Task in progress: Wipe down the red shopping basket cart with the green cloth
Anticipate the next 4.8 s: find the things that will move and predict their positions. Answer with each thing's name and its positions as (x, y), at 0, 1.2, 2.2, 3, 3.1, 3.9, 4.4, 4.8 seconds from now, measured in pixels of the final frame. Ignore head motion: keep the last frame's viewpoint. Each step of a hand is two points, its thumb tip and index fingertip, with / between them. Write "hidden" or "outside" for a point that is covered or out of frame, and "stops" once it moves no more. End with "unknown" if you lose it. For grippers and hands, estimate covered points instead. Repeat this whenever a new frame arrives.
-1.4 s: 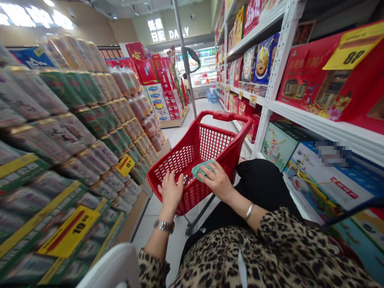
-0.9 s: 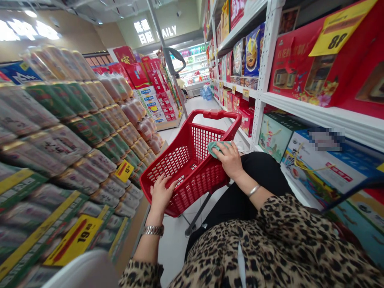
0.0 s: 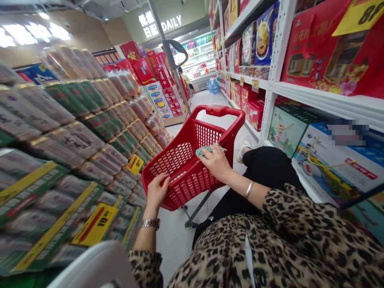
red shopping basket cart: (189, 162) (189, 159) (188, 161) (192, 157) (193, 157) (192, 150) (189, 156) (178, 158)
green cloth: (204, 152) (227, 118) (198, 152) (216, 133) (215, 137) (224, 125) (221, 137) (191, 166)
left hand: (168, 178)/(170, 176) (160, 180)/(164, 180) (162, 180)/(165, 180) (164, 175)/(169, 174) (162, 173)/(168, 171) (206, 147)/(204, 142) (181, 156)/(187, 161) (155, 167)/(168, 159)
right hand: (203, 158)/(198, 159) (228, 121)/(221, 122) (202, 159)/(193, 159) (223, 134)/(216, 136) (221, 138)/(215, 141) (228, 127)/(224, 130) (228, 144)/(214, 142) (198, 173)/(185, 175)

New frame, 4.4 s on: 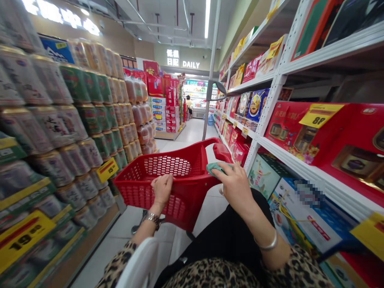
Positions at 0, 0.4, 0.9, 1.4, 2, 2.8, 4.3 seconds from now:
red shopping basket cart: (177, 178) (169, 177) (159, 184) (159, 184) (184, 178) (196, 180) (195, 175)
green cloth: (216, 168) (186, 189) (175, 167) (207, 161) (171, 179) (226, 181) (223, 168)
left hand: (170, 175)/(173, 183) (143, 181)/(157, 175) (135, 195)/(140, 190) (103, 195)/(117, 195) (134, 178)/(141, 184) (148, 170)/(167, 175) (144, 163)/(154, 151)
right hand: (221, 177)/(209, 171) (191, 199)/(177, 198) (176, 177)/(166, 173) (210, 168)/(200, 164) (145, 192)/(142, 185) (231, 191)/(218, 188) (234, 176)/(220, 169)

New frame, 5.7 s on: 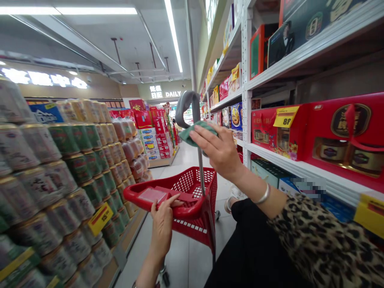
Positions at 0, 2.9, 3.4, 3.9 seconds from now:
green cloth: (197, 133) (164, 9) (176, 92) (170, 101)
right hand: (203, 145)/(184, 135) (175, 19)/(153, 12) (183, 90)/(164, 89) (188, 104)/(162, 100)

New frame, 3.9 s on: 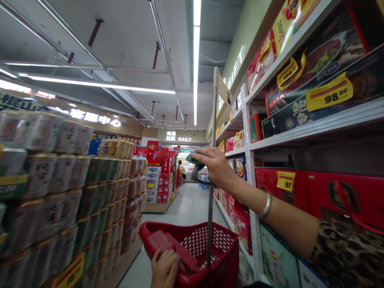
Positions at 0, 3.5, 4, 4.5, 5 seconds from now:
green cloth: (194, 158) (217, 256) (193, 266) (189, 269) (218, 267)
right hand: (206, 161)/(189, 157) (226, 276)/(215, 253) (202, 282)/(188, 263) (198, 281)/(186, 262) (226, 277)/(216, 257)

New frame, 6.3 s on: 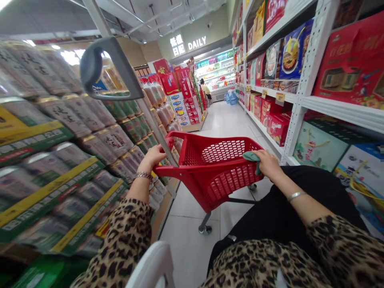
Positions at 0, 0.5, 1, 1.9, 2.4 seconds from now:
red shopping basket cart: (215, 166) (218, 166) (218, 162) (222, 151) (237, 144)
green cloth: (205, 161) (209, 161) (205, 161) (262, 146) (276, 142)
left hand: (170, 154)/(169, 151) (174, 151)/(172, 149) (174, 149)/(173, 148) (191, 135)/(186, 136) (204, 132)/(199, 130)

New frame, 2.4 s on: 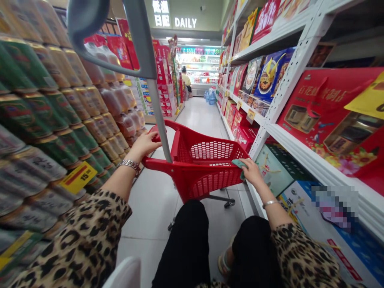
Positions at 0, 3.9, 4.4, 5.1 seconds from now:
red shopping basket cart: (201, 162) (213, 170) (211, 171) (208, 172)
green cloth: (239, 164) (186, 181) (204, 180) (198, 177)
left hand: (163, 143)/(159, 138) (177, 153)/(168, 153) unknown
right hand: (243, 166)/(237, 160) (190, 189)/(182, 183) (210, 187)/(200, 182) (204, 183)/(193, 177)

